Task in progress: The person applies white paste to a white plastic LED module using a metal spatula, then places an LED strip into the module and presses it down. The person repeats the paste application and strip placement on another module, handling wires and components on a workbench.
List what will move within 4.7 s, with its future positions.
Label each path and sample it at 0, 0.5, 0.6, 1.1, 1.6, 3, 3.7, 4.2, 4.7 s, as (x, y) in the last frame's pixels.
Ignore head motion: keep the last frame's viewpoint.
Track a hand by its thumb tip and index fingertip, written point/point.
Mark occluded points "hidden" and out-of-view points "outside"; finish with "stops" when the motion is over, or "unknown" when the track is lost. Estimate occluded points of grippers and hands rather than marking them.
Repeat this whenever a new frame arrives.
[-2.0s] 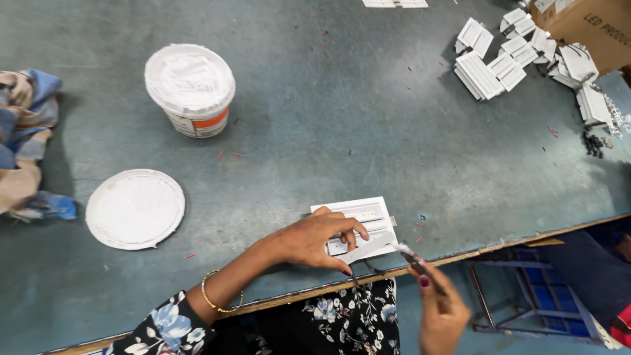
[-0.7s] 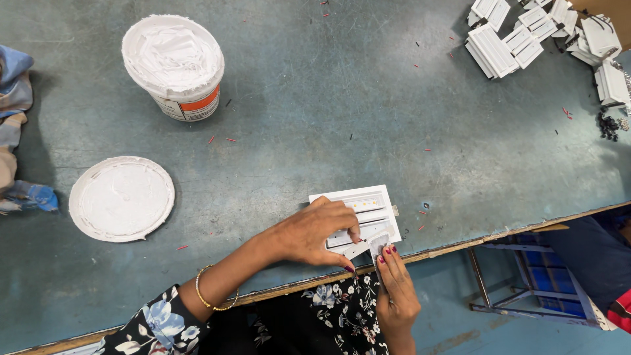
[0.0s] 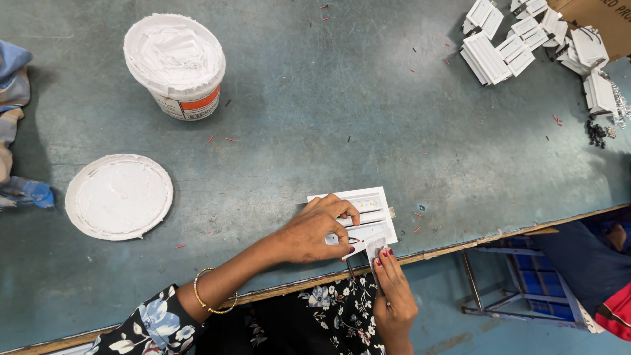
flat metal spatula: (378, 255) (386, 259) (387, 256) (383, 257) (383, 253) (391, 256) (392, 257) (376, 261) (362, 258)
right hand: (385, 281)/(377, 260) (400, 284)/(391, 262) (403, 283)/(391, 260) (402, 285)/(387, 259) (403, 281)/(388, 255) (405, 282)/(394, 256) (405, 280)/(395, 259) (382, 285)/(380, 264) (361, 282)/(362, 261)

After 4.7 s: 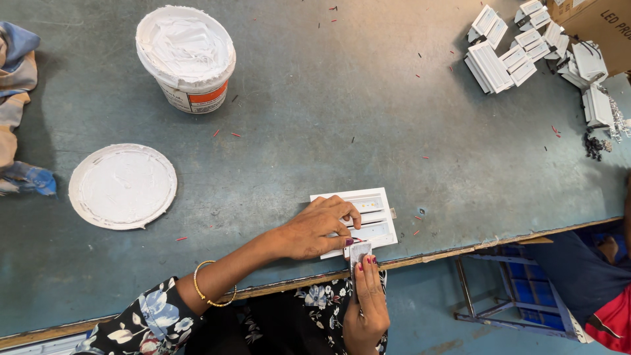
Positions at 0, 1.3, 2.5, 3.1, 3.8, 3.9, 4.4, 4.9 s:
flat metal spatula: (360, 259) (360, 270) (425, 250) (420, 226) (408, 230) (407, 230) (400, 239) (395, 268)
left hand: (353, 246)/(349, 252) (351, 243)/(349, 249) (350, 266)/(339, 253) stops
right hand: (358, 283)/(360, 262) (367, 294)/(363, 275) (434, 266)/(449, 254) (428, 222)/(432, 209) (414, 226)/(420, 210) (413, 226)/(418, 210) (408, 234)/(412, 216) (406, 292)/(407, 278)

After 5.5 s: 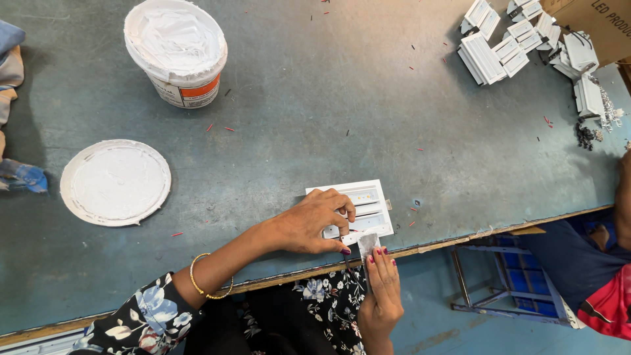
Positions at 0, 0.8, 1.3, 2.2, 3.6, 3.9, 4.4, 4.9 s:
flat metal spatula: (370, 250) (388, 250) (381, 253) (217, 164) (178, 193) stops
white LED strip with wires: (356, 237) (359, 235) (357, 235) hidden (347, 223) (346, 221) (345, 220) (338, 213)
left hand: (345, 257)/(340, 241) (344, 258)/(338, 243) (344, 257)/(338, 243) (353, 244)/(350, 227) (327, 234)/(320, 211) (328, 235)/(325, 217) (323, 223)/(315, 204) (316, 218)/(313, 208)
right hand: (376, 277)/(371, 255) (392, 273)/(391, 256) (385, 278)/(382, 258) (249, 159)/(248, 147) (377, 226)/(374, 214) (377, 226)/(375, 219) (377, 220)/(372, 216) (365, 202)/(365, 202)

